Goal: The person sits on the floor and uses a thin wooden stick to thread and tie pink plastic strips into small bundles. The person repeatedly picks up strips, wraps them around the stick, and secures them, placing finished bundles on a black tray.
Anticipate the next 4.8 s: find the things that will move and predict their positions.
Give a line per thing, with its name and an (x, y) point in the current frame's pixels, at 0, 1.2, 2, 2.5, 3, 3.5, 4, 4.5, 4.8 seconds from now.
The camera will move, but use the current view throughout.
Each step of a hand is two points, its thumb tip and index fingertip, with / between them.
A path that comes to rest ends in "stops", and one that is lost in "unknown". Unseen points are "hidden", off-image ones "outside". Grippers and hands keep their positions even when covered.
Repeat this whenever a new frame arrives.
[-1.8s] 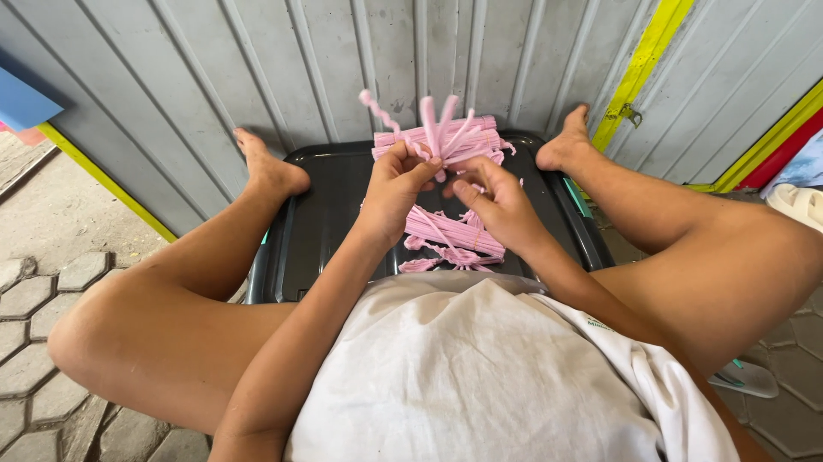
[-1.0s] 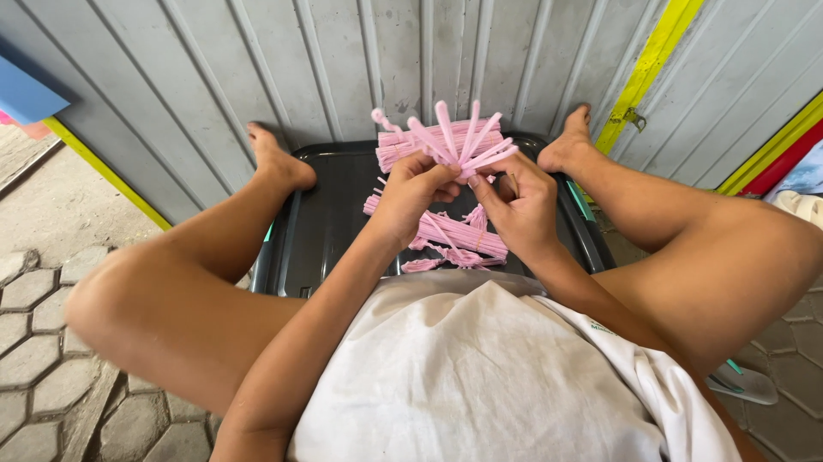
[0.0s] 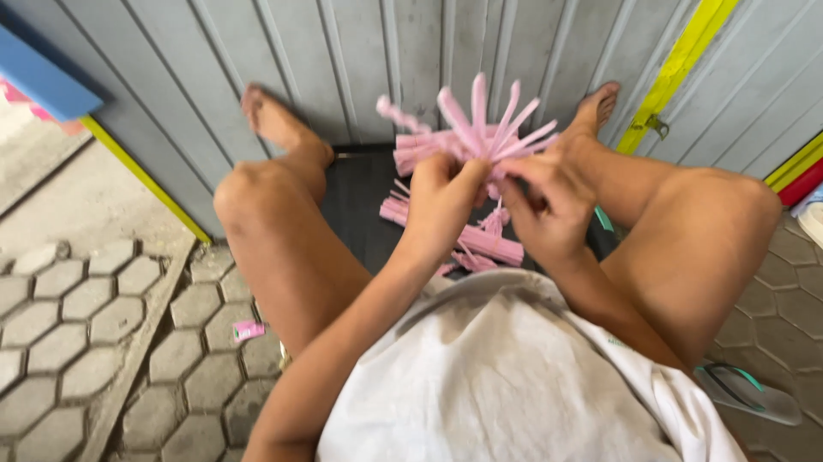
pink pipe-cleaner petal with twisted ends: (486, 141) (365, 110) (385, 137) (406, 129) (475, 160) (494, 153) (500, 146) (516, 135) (512, 138)
thin wooden stick: hidden (444, 260) (560, 187) (567, 198) (520, 192) (532, 193) (520, 197) (524, 212) (534, 189)
left hand: (485, 167)/(484, 192) (365, 113)/(375, 130) (384, 143)/(384, 157) (404, 141)/(402, 154) (480, 176)/(470, 184) (491, 189)/(507, 163) (410, 145)/(412, 135) (421, 162)/(433, 154) (424, 174)/(435, 164)
right hand: (498, 170)/(501, 162) (428, 231)/(433, 239) (652, 175)/(548, 190) (662, 200)/(556, 215) (486, 179)/(479, 166) (509, 152)/(508, 163) (490, 158)/(488, 171) (522, 143)/(501, 169) (511, 148)/(507, 161)

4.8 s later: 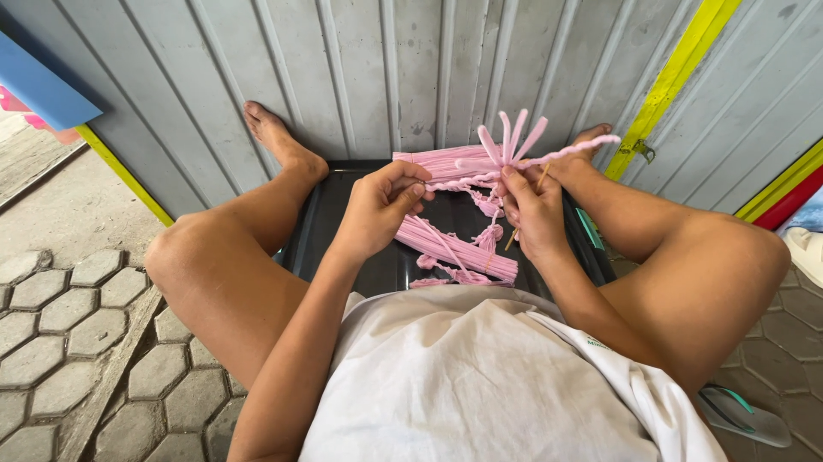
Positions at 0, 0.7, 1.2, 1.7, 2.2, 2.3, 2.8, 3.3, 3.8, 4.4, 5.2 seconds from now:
pink pipe-cleaner petal with twisted ends: (507, 157) (471, 192) (487, 186) (446, 196) (466, 190) (468, 206) (460, 200) (470, 230) (444, 189) (456, 189) (445, 194)
thin wooden stick: (527, 207) (527, 223) hidden hidden hidden hidden (526, 207) (519, 200) (520, 233) (514, 214) (492, 232)
left hand: (422, 189)/(432, 179) (394, 161)/(396, 159) (401, 168)/(404, 163) (366, 151)/(374, 147) (473, 198)/(495, 184) (451, 183)/(483, 176) (474, 219)/(469, 182) (486, 279)/(516, 258) (454, 198)/(484, 164) (462, 200)/(477, 152) (465, 196)/(461, 160)
right hand: (506, 166)/(502, 178) (461, 205)/(464, 234) (473, 203)/(471, 197) (436, 212)/(449, 238) (464, 216)/(460, 220) (449, 230)/(459, 249) (484, 183)/(489, 182) (469, 203)/(476, 210) (506, 171)/(482, 170) (491, 183)/(477, 193) (471, 205)/(468, 203)

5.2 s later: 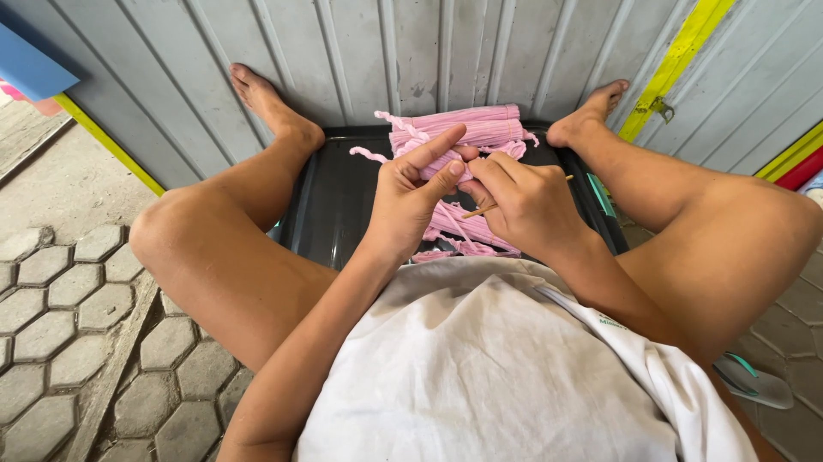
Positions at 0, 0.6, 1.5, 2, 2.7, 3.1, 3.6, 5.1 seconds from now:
pink pipe-cleaner petal with twisted ends: (444, 164) (442, 161) (477, 223) (470, 239) (463, 168) (455, 166) (448, 164) (446, 165)
thin wooden stick: (495, 205) (513, 197) (539, 185) (530, 183) (538, 187) (558, 181) (571, 168) (558, 166)
left hand: (466, 166)/(461, 126) (448, 154)/(460, 116) (493, 253)/(516, 245) (487, 205)/(541, 243) (485, 171)/(479, 147) (472, 159)/(468, 149) (466, 160)/(463, 149) (462, 158)/(460, 152)
right hand: (472, 176)/(470, 174) (468, 174)/(468, 199) (481, 184)/(482, 181) (474, 196)/(466, 185) (503, 154)/(498, 158) (520, 146)/(516, 139) (519, 152)/(517, 148) (515, 147)/(521, 158)

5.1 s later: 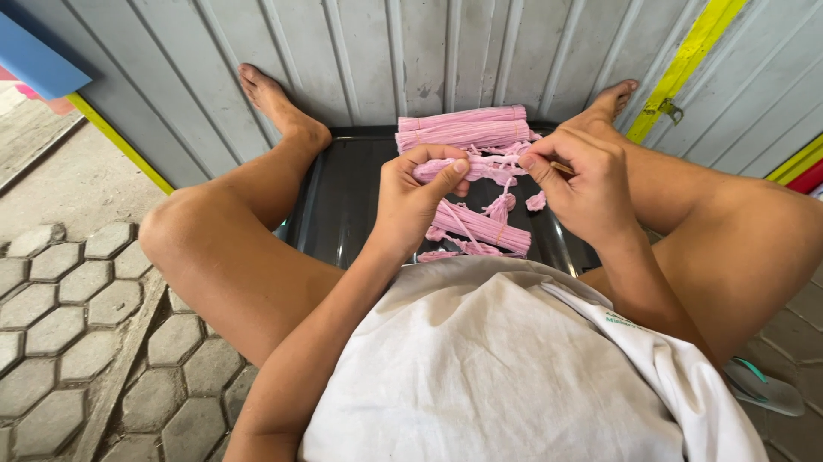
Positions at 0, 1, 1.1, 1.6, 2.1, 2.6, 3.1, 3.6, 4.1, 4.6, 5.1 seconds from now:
pink pipe-cleaner petal with twisted ends: (450, 168) (489, 202) (469, 182) (485, 174) (490, 183) (505, 242) (458, 166) (465, 170) (470, 168) (467, 175) (477, 174)
thin wooden stick: (563, 169) (536, 176) (535, 179) (530, 197) (523, 219) (640, 256) (532, 208) hidden hidden hidden (526, 204)
left hand: (467, 161)/(465, 155) (514, 203)/(516, 195) (498, 179)/(497, 172) (505, 162)/(503, 160) (481, 175)/(496, 166) (514, 255)/(525, 243) (480, 161)/(464, 146) (484, 166)/(472, 134) (458, 139)/(466, 150) (456, 149)/(461, 162) (461, 157)/(462, 158)
right hand: (520, 150)/(526, 162) (515, 136)/(515, 142) (519, 132)/(522, 136) (508, 199)/(503, 220) (515, 171)/(540, 209) (590, 255)/(538, 223) (515, 173)/(491, 162) (470, 195)/(469, 198) (486, 182)/(487, 194) (481, 183)/(487, 200) (498, 188)/(486, 176)

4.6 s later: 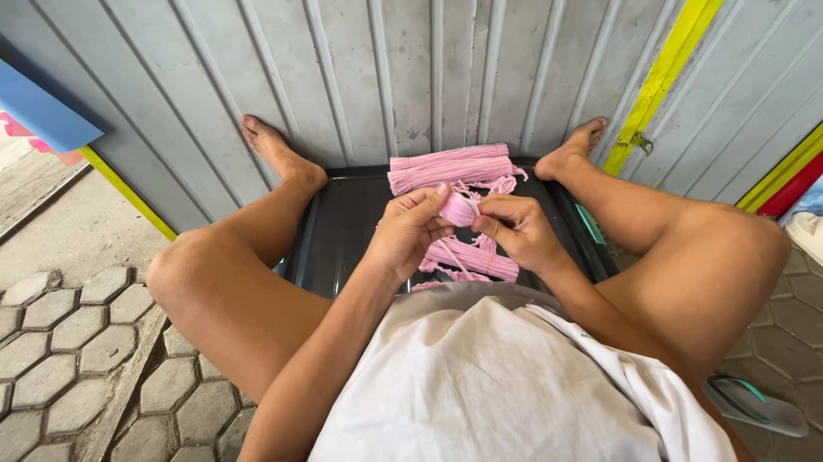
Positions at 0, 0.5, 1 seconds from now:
right hand: (473, 217)/(479, 232) (488, 220)/(477, 210) (481, 218)/(475, 221)

